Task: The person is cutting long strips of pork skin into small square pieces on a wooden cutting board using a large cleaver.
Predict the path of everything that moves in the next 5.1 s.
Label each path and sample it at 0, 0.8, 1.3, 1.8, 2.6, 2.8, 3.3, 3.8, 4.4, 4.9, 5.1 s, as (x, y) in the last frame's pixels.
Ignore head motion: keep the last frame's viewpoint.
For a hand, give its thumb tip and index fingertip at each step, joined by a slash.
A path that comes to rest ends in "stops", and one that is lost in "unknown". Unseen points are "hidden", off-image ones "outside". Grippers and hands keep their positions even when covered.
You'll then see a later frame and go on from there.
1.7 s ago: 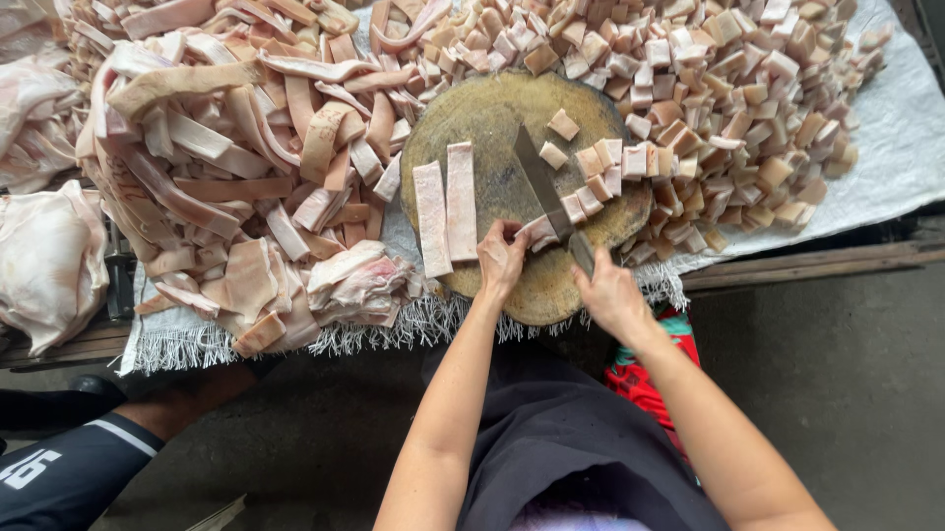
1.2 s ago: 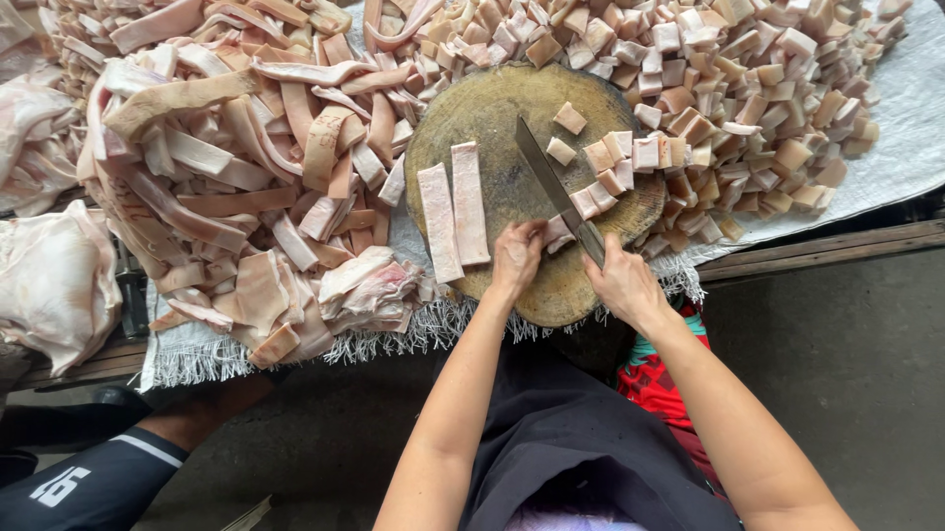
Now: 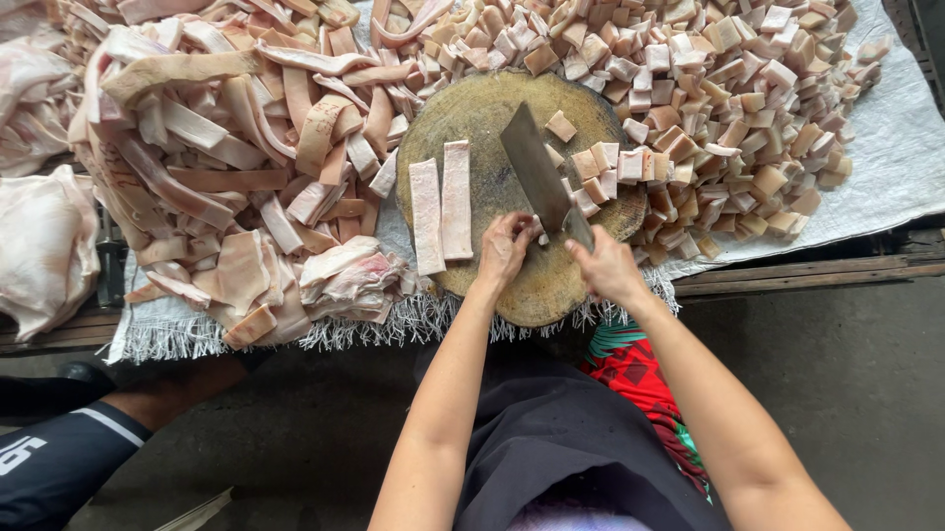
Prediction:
large cleaver: (542, 180) (591, 204) (586, 200) (575, 147) (543, 153) (544, 188) (534, 203) (582, 156) (552, 192) (535, 203) (549, 206)
long pale pork skin strip: (456, 201) (462, 176) (522, 238) (511, 237) (509, 232) (501, 236) (503, 231) (520, 221) (511, 226) (522, 220) (515, 226)
left hand: (530, 229)/(529, 221) (467, 221)/(466, 208) (505, 276)/(499, 240) (471, 253)/(464, 242) (475, 245)/(470, 233) (472, 248)/(467, 237) (480, 240)/(473, 233) (498, 225)/(496, 218) (492, 227)/(489, 221) (505, 223)/(503, 215) (502, 224)/(500, 215)
right hand: (569, 242)/(578, 249) (615, 269)/(636, 265) (608, 270)/(629, 265) (604, 253)/(622, 237) (575, 250)/(587, 231) (576, 254)/(592, 244) (559, 261)/(580, 254) (607, 226)/(623, 226) (587, 258)/(599, 261) (560, 258)/(581, 253) (582, 270)/(599, 274)

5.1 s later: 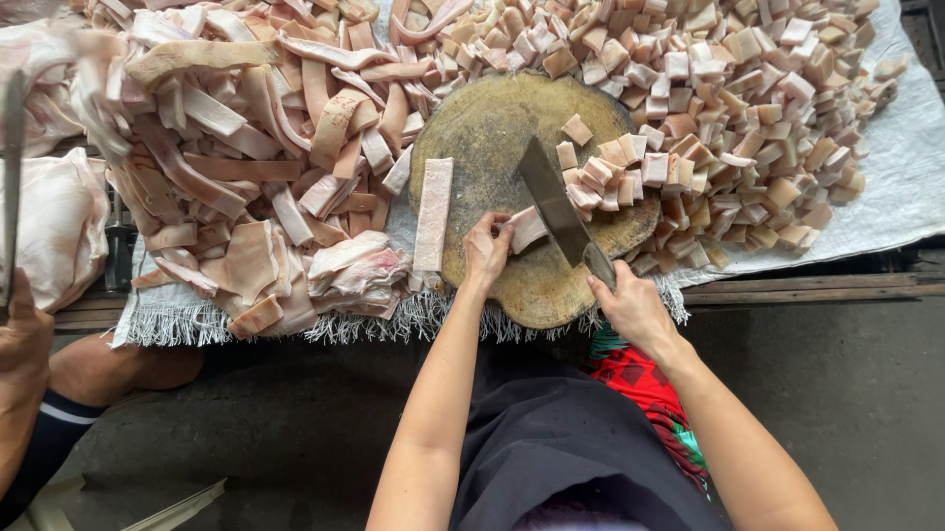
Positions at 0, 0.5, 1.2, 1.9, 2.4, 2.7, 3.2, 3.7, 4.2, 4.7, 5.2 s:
large cleaver: (560, 211) (537, 220) (568, 173) (581, 183) (666, 183) (681, 131) (593, 218) (628, 204) (619, 197) (587, 192) (574, 181)
flat pale pork skin strip: (433, 214) (433, 214) (433, 214) (433, 214) (433, 214) (433, 214) (429, 206) (495, 198) (542, 230) stops
handful of pork skin squares: hidden hidden (618, 168) (618, 168) (616, 155) (639, 82) (615, 97) stops
left hand: (510, 226)/(508, 217) (513, 220)/(511, 215) (536, 238)/(528, 215) (542, 243)/(518, 214) (599, 203)/(564, 154) (606, 139)/(611, 65) (439, 237)/(400, 215) (489, 211)/(491, 186) (500, 239)/(493, 233) (498, 243)/(491, 236) (503, 237)/(499, 232)
right hand: (590, 276)/(606, 282) (562, 279)/(587, 272) (592, 264)/(602, 263) (602, 264)/(609, 273) (659, 262)/(671, 264) (673, 218)/(677, 225) (620, 284)/(633, 278) (639, 281)/(661, 278) (637, 272)/(651, 271) (614, 267)/(629, 266) (600, 267)/(616, 266)

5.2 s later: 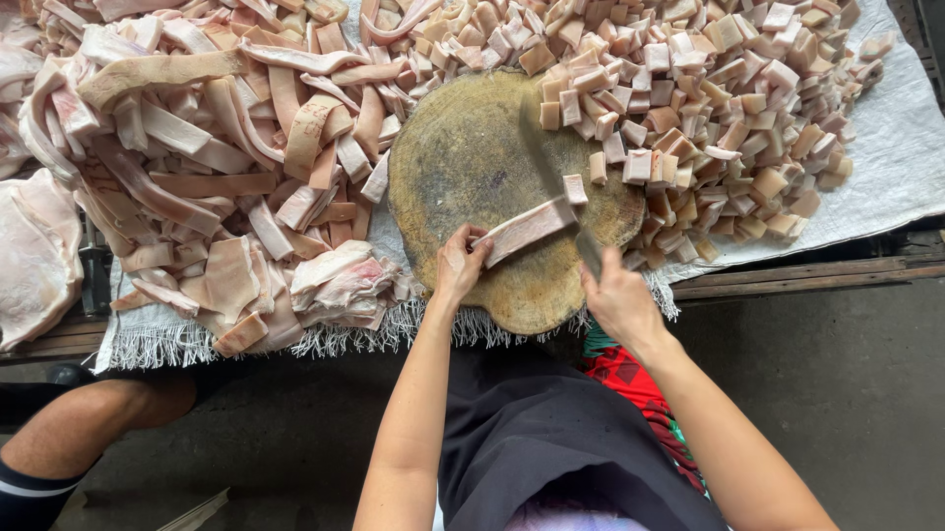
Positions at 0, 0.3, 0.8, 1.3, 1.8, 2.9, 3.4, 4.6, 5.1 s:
large cleaver: (555, 184) (572, 171) (557, 192) (542, 209) (559, 128) (535, 205) (690, 180) (656, 162) (629, 161)
flat pale pork skin strip: (523, 230) (517, 232) (520, 230) (525, 229) (531, 221) (531, 250) hidden hidden hidden
small cluster of pork skin squares: hidden hidden hidden (570, 191) (570, 191) (570, 191) (621, 179) (582, 57) hidden
left hand: (488, 243)/(485, 237) (488, 241)/(486, 236) (496, 234)/(494, 229) (504, 228)/(501, 223) (509, 223)/(508, 217) (529, 243)/(526, 234) (638, 217)/(604, 145) (601, 96)/(551, 50) (535, 81)/(544, 54)
right hand: (585, 269)/(602, 266) (602, 256)/(611, 257) (591, 262)/(601, 268) (567, 272)/(586, 260) (583, 251)/(595, 247) (573, 275)/(585, 278) (679, 261)/(694, 260) (661, 242)/(665, 244) (644, 234)/(656, 229)

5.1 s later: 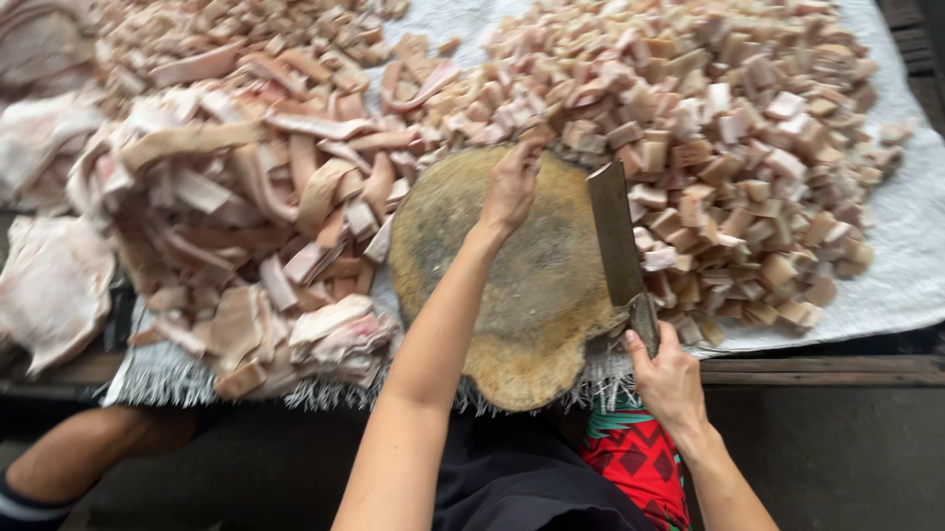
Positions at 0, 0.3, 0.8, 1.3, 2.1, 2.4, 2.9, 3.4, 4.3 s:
large cleaver: (620, 254) (573, 258) (564, 249) (548, 255) (552, 248) (554, 244) (555, 245) stops
bunch of pork skin strips: hidden (324, 191) (341, 168) (331, 180) (471, 260) (466, 275) stops
pale pink pork skin piece: hidden hidden hidden hidden (328, 250) (342, 246) (368, 191) (456, 232) (456, 232)
narrow pale pork skin strip: hidden hidden hidden hidden hidden hidden hidden (388, 225) (512, 251)
left hand: (533, 165)/(543, 140) (355, 223)/(322, 205) (370, 201)/(335, 148) (334, 198)/(317, 173) (501, 250)/(469, 220) (341, 256)/(334, 220) (389, 213)/(357, 190) (381, 213)/(370, 213) (377, 250)/(320, 232)
right hand: (631, 332)/(646, 324) (594, 333)/(615, 309) (582, 322)/(596, 317) (569, 323)/(586, 309) (569, 319)/(592, 304) (571, 317)/(593, 307) (572, 316)/(593, 305) (571, 320)/(592, 307) (574, 324)/(597, 309)

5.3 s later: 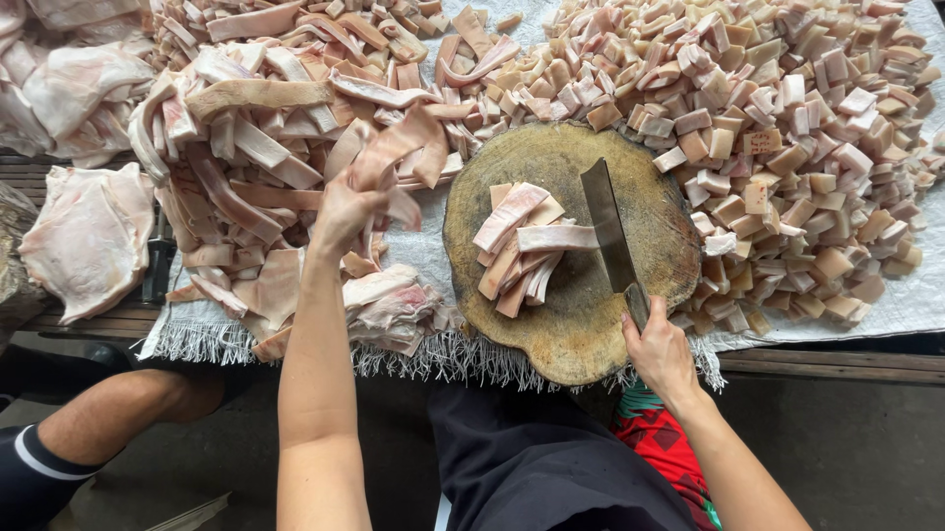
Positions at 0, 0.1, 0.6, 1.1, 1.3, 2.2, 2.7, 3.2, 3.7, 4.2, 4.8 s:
large cleaver: (611, 239) (610, 242) (649, 272) (648, 271) (648, 272) (658, 268) (659, 271) (660, 270) (662, 270) (665, 269) (656, 268)
pale pink pork skin piece: (509, 215) (509, 215) (509, 215) (501, 219) (493, 220) (474, 215) (473, 206) stops
narrow pale pork skin strip: (557, 237) (557, 237) (557, 237) (569, 239) (570, 233) (549, 271) (549, 271) (549, 271) (549, 271) (549, 271) (550, 285)
long tan pork skin strip: (396, 148) (409, 133) (558, 271) (570, 264) (548, 240) (537, 258) stops
left hand: (387, 200)/(375, 174) (407, 192)/(386, 154) (533, 279)/(534, 234) (549, 267)/(573, 246) (559, 267)/(572, 255) (506, 225)/(504, 195) (388, 224)/(379, 218) (399, 197)/(396, 198) (561, 191)/(564, 163) (545, 293)/(518, 268) (552, 294)/(557, 289)
right hand: (625, 314)/(647, 301) (623, 315)/(645, 303) (663, 349)/(687, 329) (651, 346)/(674, 324) (654, 346)/(683, 324) (661, 345)/(684, 335) (664, 346)/(686, 337) (665, 345)/(685, 336) (667, 347)/(693, 333) (668, 344)/(691, 336) (660, 345)/(689, 334)

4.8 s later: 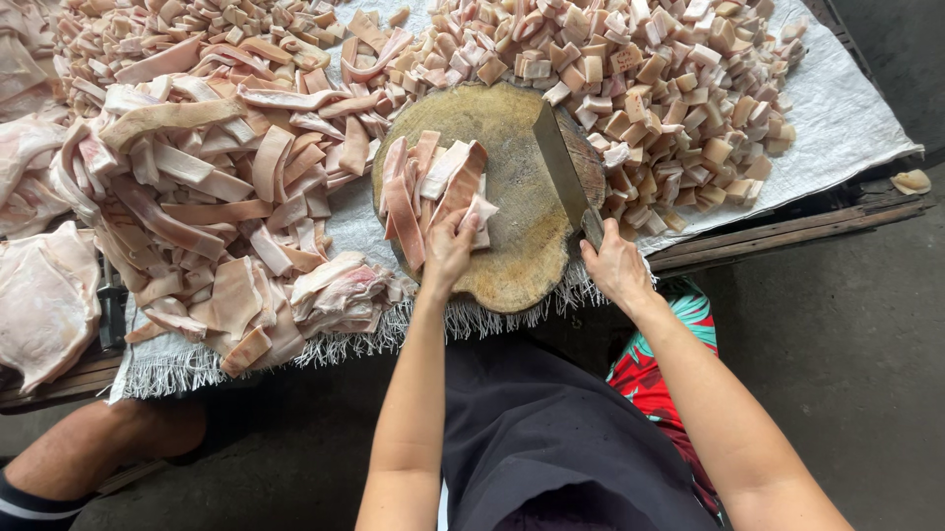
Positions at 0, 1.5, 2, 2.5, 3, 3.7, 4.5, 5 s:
large cleaver: (564, 177) (569, 148) (550, 170) (562, 96) (560, 143) (602, 175) (600, 173) (564, 120)
narrow pale pork skin strip: (478, 215) (537, 198) (540, 197) (547, 190) (537, 192) hidden hidden hidden
long tan pork skin strip: (459, 192) (459, 192) (459, 192) (459, 192) (459, 192) (465, 194) (536, 203) (533, 197)
left hand: (478, 217)/(484, 215) (514, 205)/(512, 206) (517, 203)/(515, 205) (527, 199)/(526, 198) (486, 181)/(495, 179) (462, 194)/(467, 190) (509, 227)/(504, 218) (480, 216)/(476, 208)
right hand: (583, 243)/(607, 228) (592, 207)/(604, 209) (575, 226)/(595, 221) (585, 190)/(600, 185) (584, 211)/(594, 215) (615, 214)/(632, 213) (616, 239)/(638, 228) (589, 209)/(602, 210)

